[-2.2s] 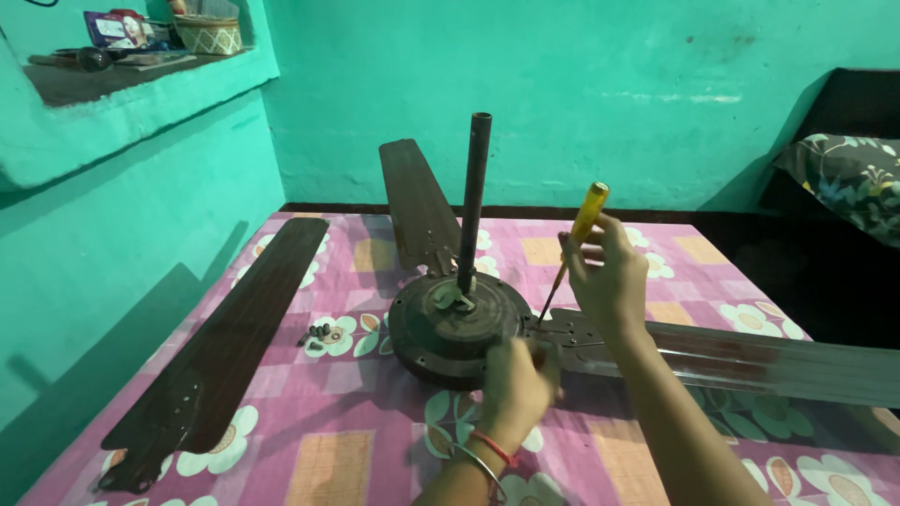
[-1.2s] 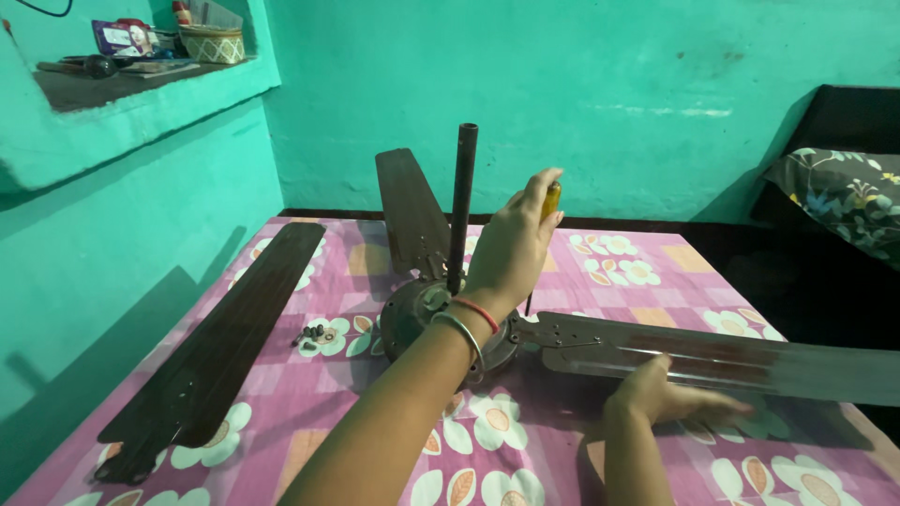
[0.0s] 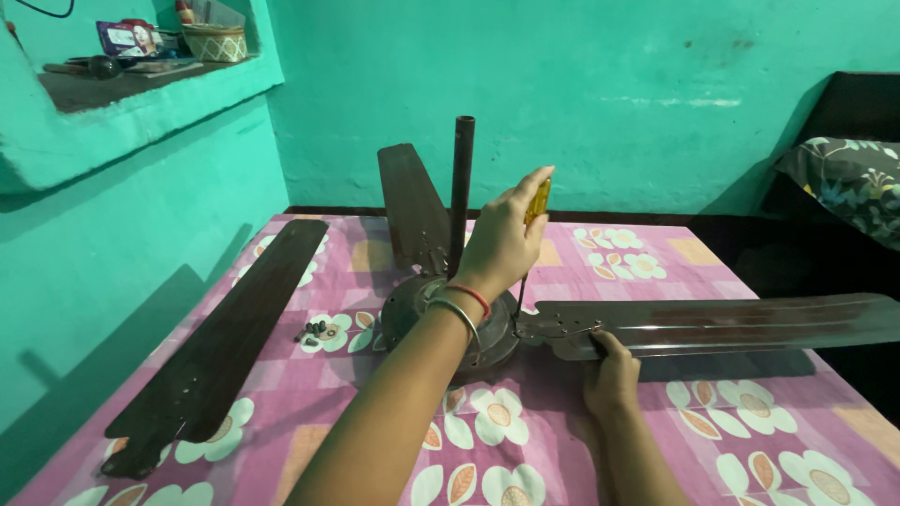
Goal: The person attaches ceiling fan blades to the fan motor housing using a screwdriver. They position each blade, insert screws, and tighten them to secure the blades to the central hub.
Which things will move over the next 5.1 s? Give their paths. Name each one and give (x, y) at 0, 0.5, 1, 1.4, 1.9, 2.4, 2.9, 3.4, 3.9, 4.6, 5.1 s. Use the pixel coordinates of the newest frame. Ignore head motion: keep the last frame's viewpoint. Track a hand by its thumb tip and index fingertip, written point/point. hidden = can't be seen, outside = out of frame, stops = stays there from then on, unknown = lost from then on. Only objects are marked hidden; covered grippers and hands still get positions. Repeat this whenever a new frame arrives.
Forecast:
yellow-handled screwdriver: (533, 218) (538, 218) (539, 222) (536, 220) (538, 221) (544, 215) (543, 211) (553, 220) (546, 226) (547, 223) (549, 213)
left hand: (547, 215)/(549, 165) (557, 219)/(550, 175) (557, 221)/(553, 169) (554, 220)/(550, 170) (551, 207)/(540, 157) (558, 204)/(564, 159) (556, 217)/(559, 168) (565, 220)/(569, 171) (561, 217)/(559, 164) (557, 219)/(557, 169) (556, 211)/(557, 154)
right hand: (587, 352)/(589, 332) (599, 333)/(597, 332) (597, 333)/(599, 332) (591, 340)/(586, 335) (598, 332)/(603, 330) stops

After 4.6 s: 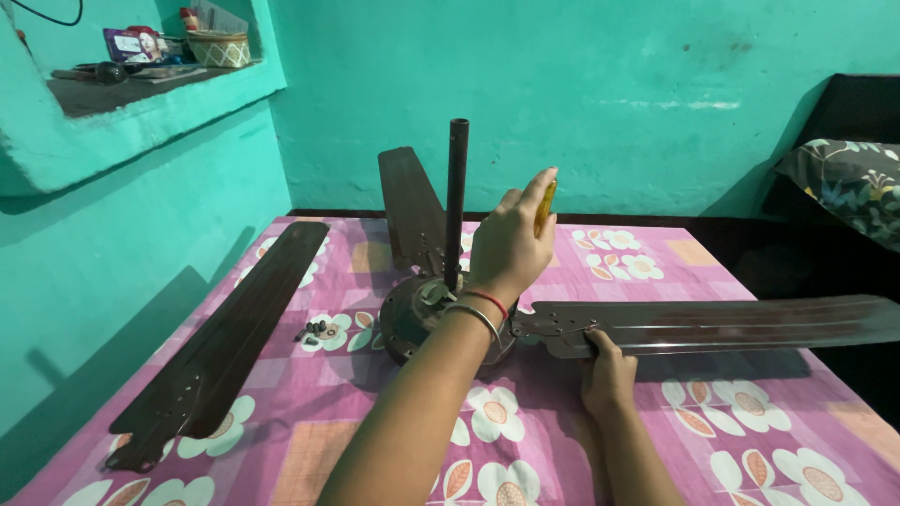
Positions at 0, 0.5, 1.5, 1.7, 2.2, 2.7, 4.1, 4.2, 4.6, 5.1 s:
right hand: (591, 330)/(593, 329) (591, 329)/(592, 331) (591, 332)/(593, 333) (588, 350)/(583, 327) (592, 330)/(597, 327) stops

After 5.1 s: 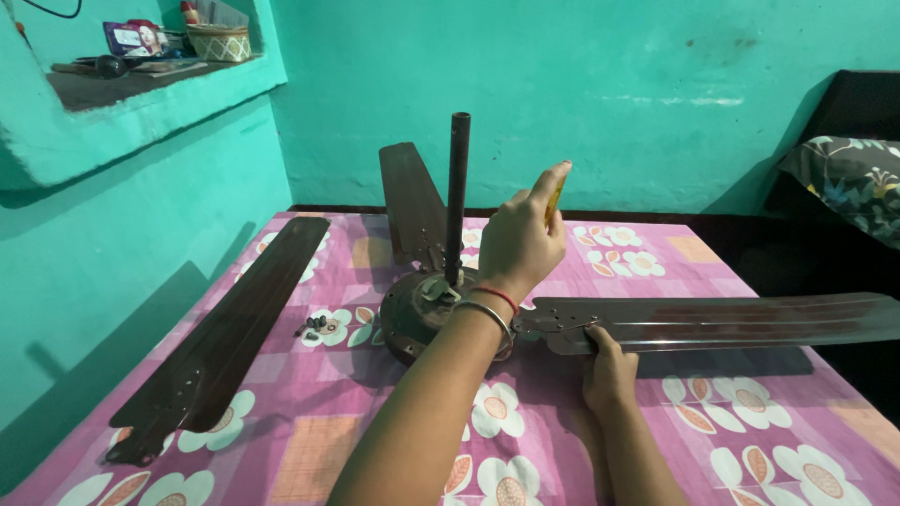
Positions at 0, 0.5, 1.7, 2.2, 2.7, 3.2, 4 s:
yellow-handled screwdriver: (550, 212) (548, 208) (543, 208) (541, 196) (546, 204) (543, 211) (537, 211)
left hand: (558, 211)/(567, 159) (555, 207)/(562, 153) (552, 203)/(551, 153) (548, 196)/(547, 148) (558, 205)/(553, 166) (557, 211)/(553, 158) (555, 200)/(539, 144)

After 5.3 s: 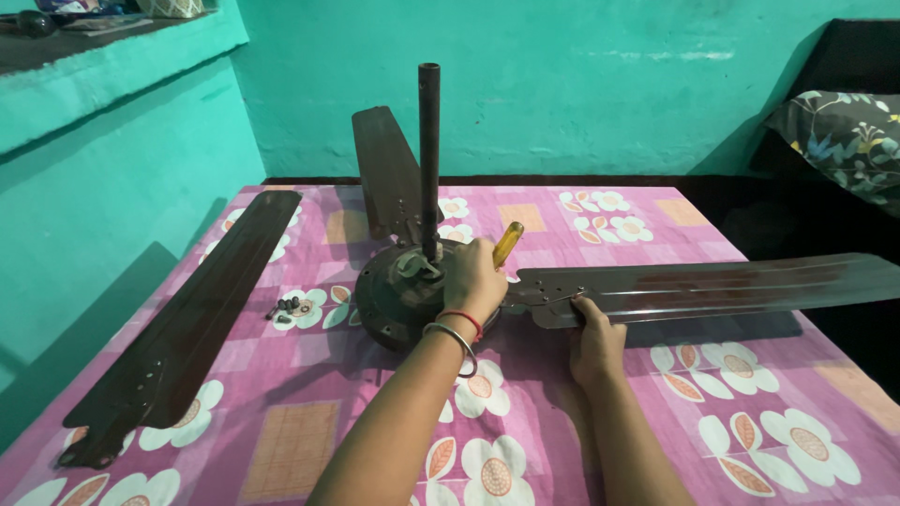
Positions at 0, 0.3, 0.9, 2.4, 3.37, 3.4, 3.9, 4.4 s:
yellow-handled screwdriver: (501, 254) (498, 250) (435, 249) hidden (329, 377) stops
dark brown fan blade: (703, 288) (703, 288) (703, 290) (659, 285) (395, 90) (378, 90) (214, 219) (207, 307)
left hand: (499, 267)/(496, 259) (498, 261)/(491, 254) (470, 260)/(462, 262) (376, 272)/(376, 262) (314, 140)/(316, 130) (298, 137)/(300, 126) (166, 238)/(163, 226) (163, 307)/(157, 303)
right hand: (578, 298)/(585, 295) (578, 297)/(583, 294) (586, 296)/(583, 298) (584, 304)/(579, 302) (378, 229)/(384, 208) (361, 226)/(368, 207) (203, 289)/(229, 255) (275, 358)/(257, 329)

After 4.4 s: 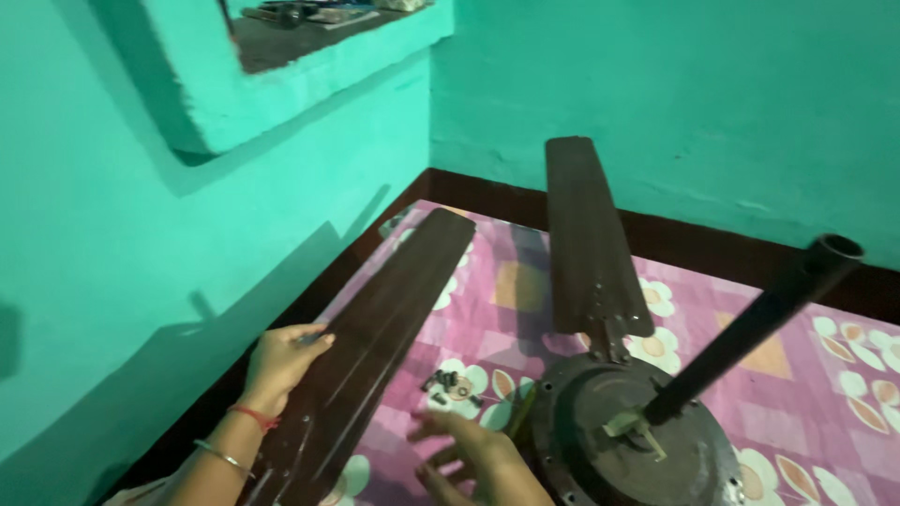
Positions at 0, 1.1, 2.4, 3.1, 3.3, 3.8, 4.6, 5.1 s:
yellow-handled screwdriver: (519, 417) (519, 417) (519, 417) (519, 417) (519, 417) outside outside (882, 408)
ceiling fan motor with downrod and one blade: (636, 436) (625, 465) (623, 453) (638, 448) (637, 446) (641, 447) (635, 441) (664, 475)
left hand: (330, 338)/(324, 328) (571, 373)/(569, 366) (567, 376)/(542, 409) (565, 365)/(564, 381) (564, 362)/(563, 386) (554, 367)/(572, 368) (559, 380)/(567, 362) (693, 450)/(652, 365)
right hand: (430, 478)/(417, 426) (742, 462)/(713, 441) (725, 466)/(713, 439) (742, 484)/(754, 451) outside/(714, 505) outside/(494, 493) outside outside

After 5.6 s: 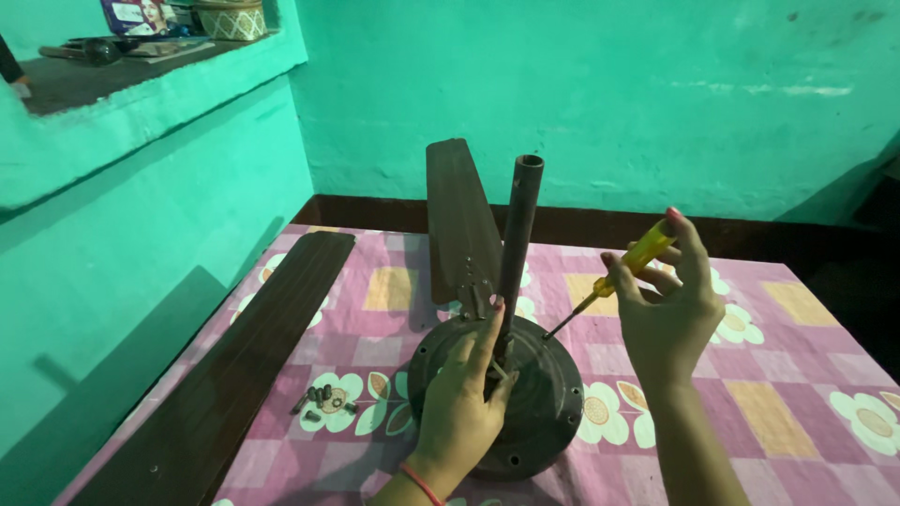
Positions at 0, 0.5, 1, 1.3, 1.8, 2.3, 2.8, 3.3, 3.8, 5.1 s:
yellow-handled screwdriver: (616, 277) (609, 270) (605, 271) (611, 279) (613, 286) (602, 292) (608, 291) (612, 294) (601, 296) (611, 298)
left hand: (515, 377)/(495, 304) (521, 380)/(481, 302) (519, 377)/(498, 299) (503, 382)/(511, 299) (499, 382)/(498, 312) (518, 350)/(495, 311) stops
right hand: (609, 258)/(674, 209) (601, 251)/(659, 204) (595, 269)/(648, 200) (594, 274)/(648, 203) (595, 287)/(639, 214) (586, 299)/(629, 211) (597, 299)/(638, 210) (600, 300)/(642, 214) (582, 307)/(622, 223) (610, 282)/(641, 219)

